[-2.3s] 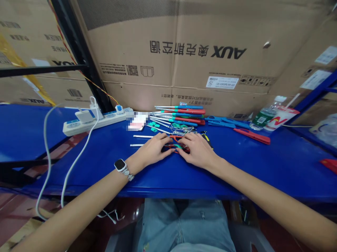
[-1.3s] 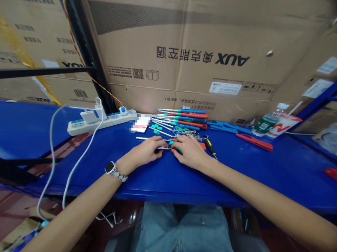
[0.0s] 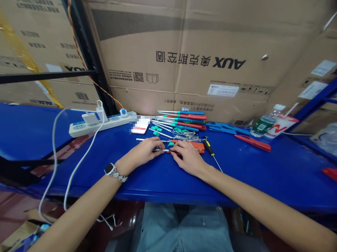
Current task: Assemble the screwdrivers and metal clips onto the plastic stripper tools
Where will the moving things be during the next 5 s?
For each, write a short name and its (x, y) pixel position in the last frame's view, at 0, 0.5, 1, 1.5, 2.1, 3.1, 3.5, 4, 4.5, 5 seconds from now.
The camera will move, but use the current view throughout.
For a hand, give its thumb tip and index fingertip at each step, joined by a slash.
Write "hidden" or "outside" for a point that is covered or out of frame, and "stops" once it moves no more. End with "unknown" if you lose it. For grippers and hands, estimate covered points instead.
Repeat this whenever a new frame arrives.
orange utility lighter with long metal nozzle: (172, 150) (172, 150) (172, 150) (173, 149) (174, 148) (186, 151) (186, 151) (186, 151) (186, 152) (181, 151)
orange plastic casing half: (196, 146) (196, 146) (196, 146) (196, 146) (196, 146) (192, 143) (191, 141) (194, 132) (192, 139) (195, 149)
left hand: (164, 150)/(164, 150) (166, 149)/(167, 150) (167, 150)/(169, 152) (166, 148)/(167, 150) (168, 149)/(175, 142) (184, 144)/(184, 142) (184, 143)/(184, 140) (180, 131)/(181, 134) (187, 148)/(178, 148) (184, 154)/(181, 152)
right hand: (172, 152)/(169, 152) (172, 152)/(169, 152) (171, 152)/(169, 153) (172, 151)/(170, 152) (174, 151)/(171, 151) (191, 145)/(190, 143) (191, 144)/(190, 141) (201, 136)/(199, 136) (194, 150)/(194, 150) (195, 150)/(193, 150)

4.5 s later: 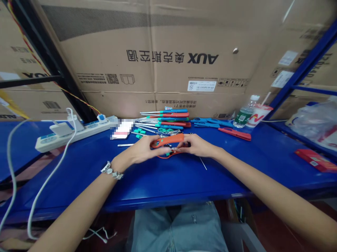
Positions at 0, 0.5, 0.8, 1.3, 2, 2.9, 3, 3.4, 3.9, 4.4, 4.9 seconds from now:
orange utility lighter with long metal nozzle: (170, 153) (166, 153) (165, 154) (165, 154) (167, 153) (167, 153) stops
orange plastic casing half: (171, 140) (175, 150) (174, 151) (173, 152) (172, 148) (172, 149) (172, 149) (171, 148) (170, 142) (168, 149) (170, 150)
left hand: (167, 150)/(160, 150) (168, 155)/(165, 154) (165, 156)/(167, 155) (166, 155)/(166, 155) (166, 149)/(165, 148) (167, 157)/(160, 154) (167, 158)/(160, 154) (167, 156)/(162, 138) (164, 156)/(163, 133) (157, 161)/(157, 145) (165, 158)/(162, 149)
right hand: (177, 150)/(178, 150) (179, 150)/(177, 151) (178, 150)/(175, 149) (179, 154)/(174, 155) (176, 161)/(172, 151) (177, 150)/(174, 151) (178, 150)/(173, 152) (185, 140)/(174, 139) (167, 147)/(163, 141) (168, 153)/(167, 149) (170, 154)/(168, 149)

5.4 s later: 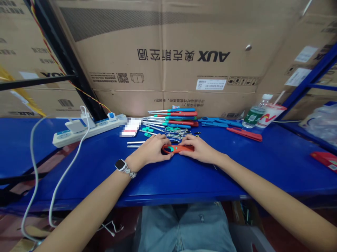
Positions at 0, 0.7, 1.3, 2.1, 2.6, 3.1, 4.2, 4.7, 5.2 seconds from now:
orange utility lighter with long metal nozzle: (173, 150) (174, 150) (174, 150) (175, 150) (175, 150) (169, 149) (169, 138) (148, 126) (155, 135)
orange plastic casing half: (180, 148) (180, 148) (180, 148) (180, 148) (181, 148) (173, 149) (173, 143) hidden hidden
left hand: (172, 154)/(170, 148) (175, 154)/(174, 148) (175, 153)/(175, 147) (177, 152)/(177, 146) (177, 154)/(177, 146) (172, 153)/(174, 135) (169, 113)/(167, 125) (151, 127)/(145, 133) (159, 136)/(155, 141)
right hand: (180, 152)/(177, 147) (180, 152)/(177, 147) (181, 151)/(178, 147) (185, 151)/(180, 147) (184, 152)/(185, 153) (174, 153)/(173, 145) (167, 147)/(171, 142) (171, 135)/(171, 136) (180, 127)/(180, 130)

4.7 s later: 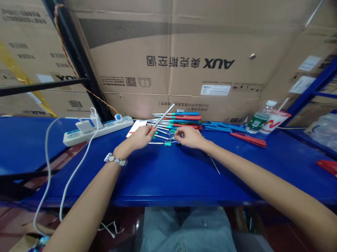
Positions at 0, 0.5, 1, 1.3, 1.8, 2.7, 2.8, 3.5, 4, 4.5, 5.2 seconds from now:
orange utility lighter with long metal nozzle: (154, 129) (161, 138) (166, 142) (170, 142) (171, 144) (180, 134) (180, 135) (185, 134) (172, 152) (177, 152) (167, 153)
orange plastic casing half: hidden hidden hidden hidden hidden (174, 138) (173, 138) (184, 147) (179, 153) (185, 151) (175, 151)
small green plastic collar: hidden (188, 130) (195, 132) (186, 139) (175, 142) (189, 130) (189, 130) (190, 119) hidden hidden hidden
black and yellow screwdriver: (210, 156) (210, 156) (210, 156) (210, 156) (210, 156) (210, 156) (210, 156) (210, 156) (210, 156) (208, 143) (191, 126)
left hand: (157, 130)/(152, 136) (165, 139)/(161, 144) (172, 143)/(167, 149) (175, 145)/(169, 150) (173, 147)/(178, 138) (176, 145)/(167, 147) (176, 145)/(168, 147) (176, 141)/(170, 149) (171, 139)/(161, 151) (180, 145)/(174, 150) (177, 148)/(173, 146)
right hand: (176, 139)/(175, 139) (185, 131)/(185, 133) (196, 128)/(197, 131) (186, 138)/(191, 136) (175, 141)/(178, 140) (188, 123)/(191, 129) (187, 123)/(191, 129) (179, 137)/(178, 133) (176, 159)/(170, 148) (195, 143)/(195, 140) (188, 128)/(188, 119)

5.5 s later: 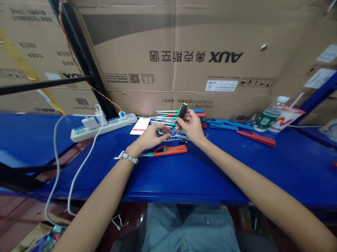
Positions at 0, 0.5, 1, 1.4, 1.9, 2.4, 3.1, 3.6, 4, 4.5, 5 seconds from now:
black and yellow screwdriver: (182, 113) (183, 121) (186, 122) (206, 122) (211, 121) stops
left hand: (168, 133)/(169, 133) (166, 131)/(169, 131) (167, 131)/(169, 131) (175, 139)/(174, 134) (179, 138)/(178, 139) (178, 137)/(178, 139) (178, 137)/(178, 139) (179, 141)/(181, 139) (179, 141)/(181, 135) (179, 142)/(182, 137) (169, 153)/(174, 149)
right hand: (174, 117)/(177, 112) (170, 123)/(174, 127) (172, 124)/(176, 127) (189, 121)/(189, 126) (192, 120)/(191, 125) (190, 121)/(188, 126) (190, 121)/(188, 127) (191, 121)/(189, 127) stops

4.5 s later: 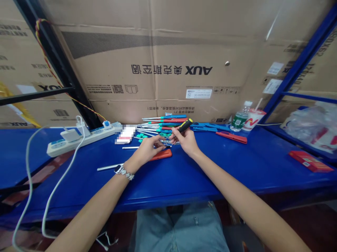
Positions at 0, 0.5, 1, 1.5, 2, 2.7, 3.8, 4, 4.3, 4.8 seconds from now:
black and yellow screwdriver: (185, 126) (187, 126) (187, 126) (187, 126) (187, 125) (186, 127) (175, 128) (176, 128) (173, 129) (171, 127)
left hand: (165, 148)/(167, 142) (156, 159)/(161, 155) (152, 157)/(160, 154) (152, 158)/(159, 155) (152, 160)/(159, 154) (169, 158)/(167, 154) stops
right hand: (171, 127)/(172, 134) (172, 127)/(174, 134) (172, 126)/(174, 133) (173, 126)/(175, 133) (174, 126)/(176, 132) (173, 130)/(176, 133) (165, 133)/(170, 137) (166, 134)/(172, 139) (163, 135)/(171, 139) (167, 135)/(166, 135)

